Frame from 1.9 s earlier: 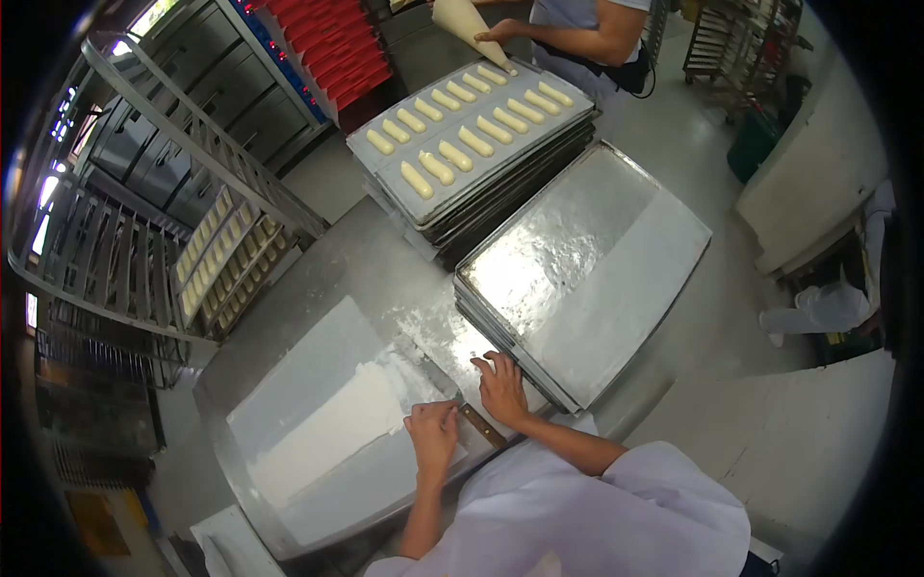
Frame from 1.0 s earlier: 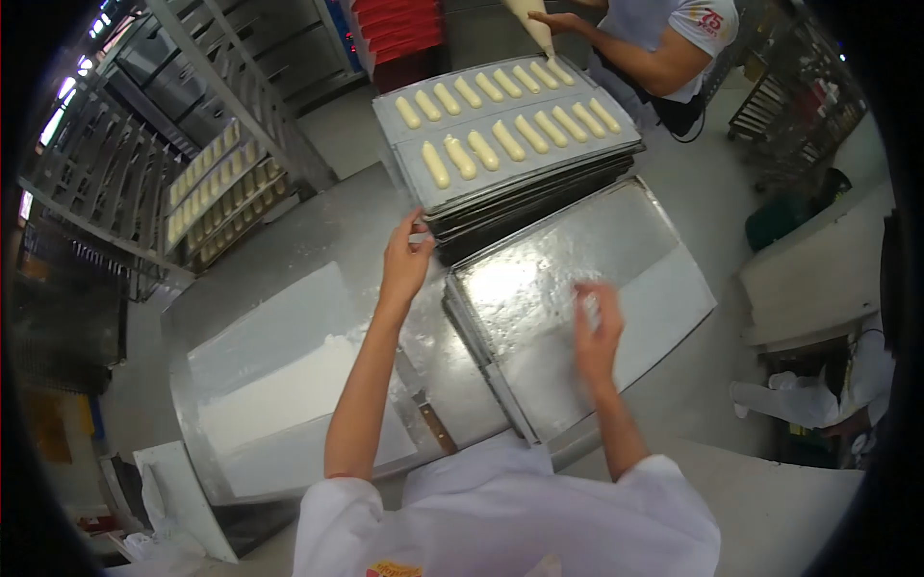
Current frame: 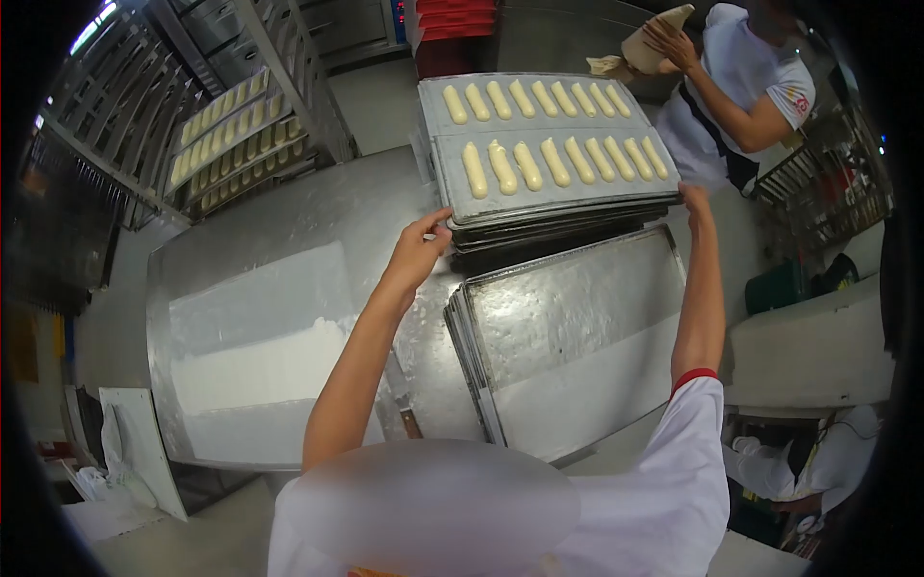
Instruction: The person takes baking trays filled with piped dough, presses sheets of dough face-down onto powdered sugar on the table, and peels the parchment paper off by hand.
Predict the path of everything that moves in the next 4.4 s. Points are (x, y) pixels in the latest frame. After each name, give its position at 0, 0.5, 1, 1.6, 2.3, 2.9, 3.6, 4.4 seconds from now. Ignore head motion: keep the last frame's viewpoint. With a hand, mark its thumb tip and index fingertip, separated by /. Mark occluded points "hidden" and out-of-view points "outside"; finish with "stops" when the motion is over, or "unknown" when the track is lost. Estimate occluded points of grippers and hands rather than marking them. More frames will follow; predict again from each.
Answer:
metal baking tray: (549, 136) (551, 134) (551, 127) (284, 242) (234, 263) (249, 261) stops
parchment sheet with piped dough: (540, 100) (540, 100) (540, 100) (540, 100) (540, 100) (236, 232) (243, 230) (188, 369)
left hand: (449, 232)/(451, 212) (445, 196)/(442, 199) (452, 181)/(444, 189) (193, 322)/(198, 321) (174, 318)/(181, 325) (176, 241)/(186, 249) (190, 230)/(189, 230) (151, 371)/(149, 372)
right hand: (677, 180)/(676, 187) (689, 174)/(687, 181) (698, 173)/(696, 182) (464, 266)/(471, 293) (313, 290)/(323, 295) (300, 188)/(301, 182) (304, 186)/(309, 180) (268, 351)/(270, 350)

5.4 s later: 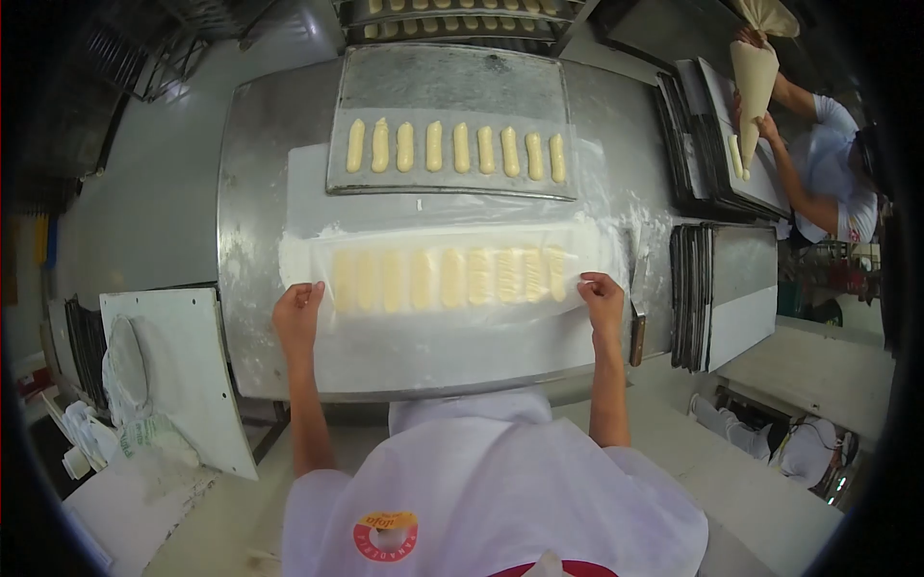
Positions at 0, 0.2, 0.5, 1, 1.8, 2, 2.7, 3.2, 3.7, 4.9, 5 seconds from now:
parchment sheet with piped dough: (452, 277) (454, 277) (448, 277) (445, 274) (442, 272) (440, 270) (440, 276) (474, 26) (462, 70) stops
parchment sheet with piped dough: (458, 150) (458, 150) (458, 150) (458, 150) (458, 150) (458, 150) (458, 150) (458, 150) (458, 150) (439, 257) (438, 260)
left hand: (317, 287)/(312, 292) (318, 286)/(310, 290) (317, 284)/(311, 289) (318, 283)/(311, 287) (314, 277)/(306, 279) (314, 276)/(306, 278) (286, 299)/(276, 292) (322, 42)/(314, 43) (337, 107)/(334, 101) (281, 273)/(274, 270) (287, 294)/(281, 289)
right hand: (576, 285)/(581, 275) (582, 281)/(582, 276) (576, 265)/(579, 268) (574, 257)/(578, 262) (573, 256)/(576, 258) (574, 257)/(577, 259) (606, 275)/(615, 270) (622, 86)/(628, 86) (577, 123)/(580, 121) (626, 241)/(631, 243) (621, 261)/(627, 263)

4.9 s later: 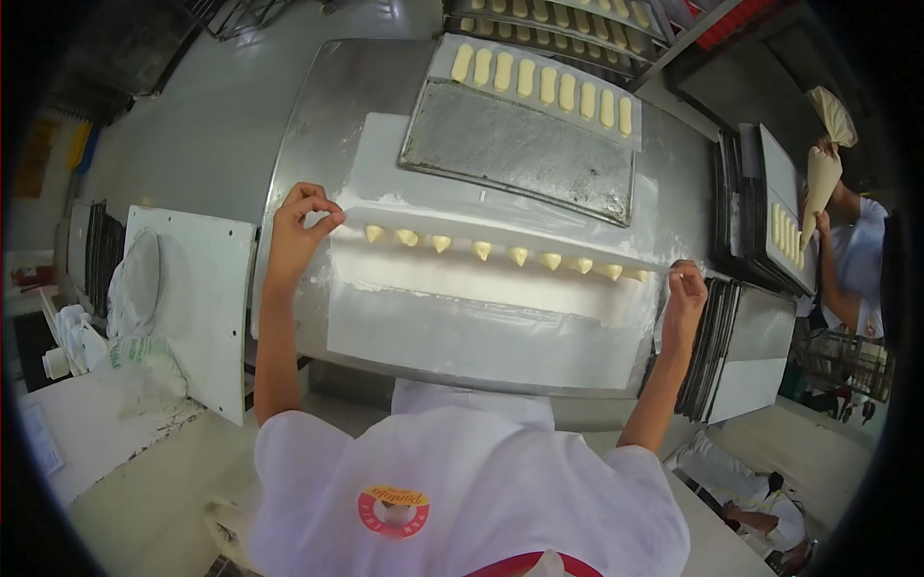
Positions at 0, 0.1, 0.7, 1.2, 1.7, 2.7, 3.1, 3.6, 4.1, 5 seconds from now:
parchment sheet with piped dough: (498, 245) (495, 249) (491, 270) (491, 268) (498, 269) (495, 266) (492, 268) (504, 268) (498, 277) (522, 158)
left hand: (343, 221)/(337, 215) (341, 243)/(336, 236) (361, 274)/(357, 278) (366, 251)/(357, 254) (359, 247)/(353, 245) (369, 245)/(362, 246) (366, 244)/(359, 244) (368, 242)/(360, 240) (361, 237)/(354, 233) (399, 146)/(394, 140)
right hand: (667, 273)/(672, 276) (659, 292)/(663, 295) (609, 317)/(617, 306) (612, 286)/(614, 287) (636, 282)/(638, 282) (623, 285)/(624, 287) (617, 288)/(618, 289) (617, 290)/(617, 290) (623, 292)/(626, 291) (633, 214)/(636, 210)

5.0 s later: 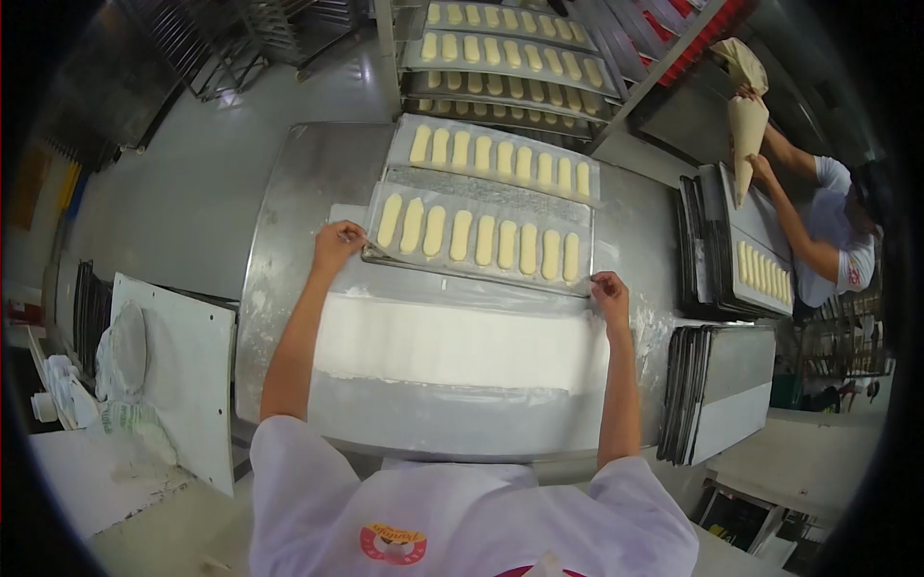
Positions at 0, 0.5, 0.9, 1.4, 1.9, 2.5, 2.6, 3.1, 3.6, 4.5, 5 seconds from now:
metal baking tray: (491, 201) (498, 190) (531, 129) (531, 55) (529, 25) stops
parchment sheet with piped dough: (482, 239) (532, 36) stops
left hand: (363, 238)/(358, 232) (366, 229)/(363, 222) (360, 200)/(364, 177) (399, 80)/(404, 77) (432, 34)/(439, 33) (504, 254)/(503, 199) (490, 295)/(501, 238) (443, 385)/(445, 339) (597, 426)/(612, 399) (588, 451)/(615, 421) (563, 455)/(601, 432)
right hand: (594, 284)/(597, 279) (619, 279)/(614, 264) (681, 258)/(676, 236) (687, 146)/(659, 134) (672, 302)/(683, 288) (639, 415)/(651, 407) (644, 415)/(654, 407) (650, 409)/(658, 396) stops

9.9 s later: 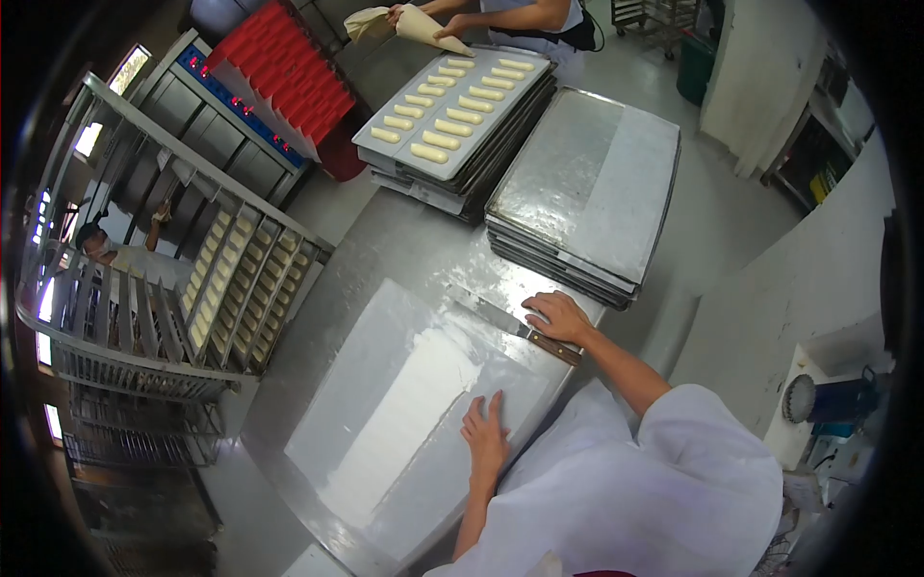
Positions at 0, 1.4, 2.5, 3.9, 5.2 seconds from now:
metal baking tray: (453, 107) (453, 107) (455, 97) (363, 170) (329, 363)
left hand: (504, 433)/(500, 394) (451, 200)/(460, 206) (425, 145)/(430, 153) (342, 313)/(342, 303) (303, 457)/(304, 454)
right hand: (530, 318)/(528, 307) (535, 309)/(529, 303) (512, 75)/(502, 85) (382, 182)/(373, 178) (307, 389)/(312, 385)

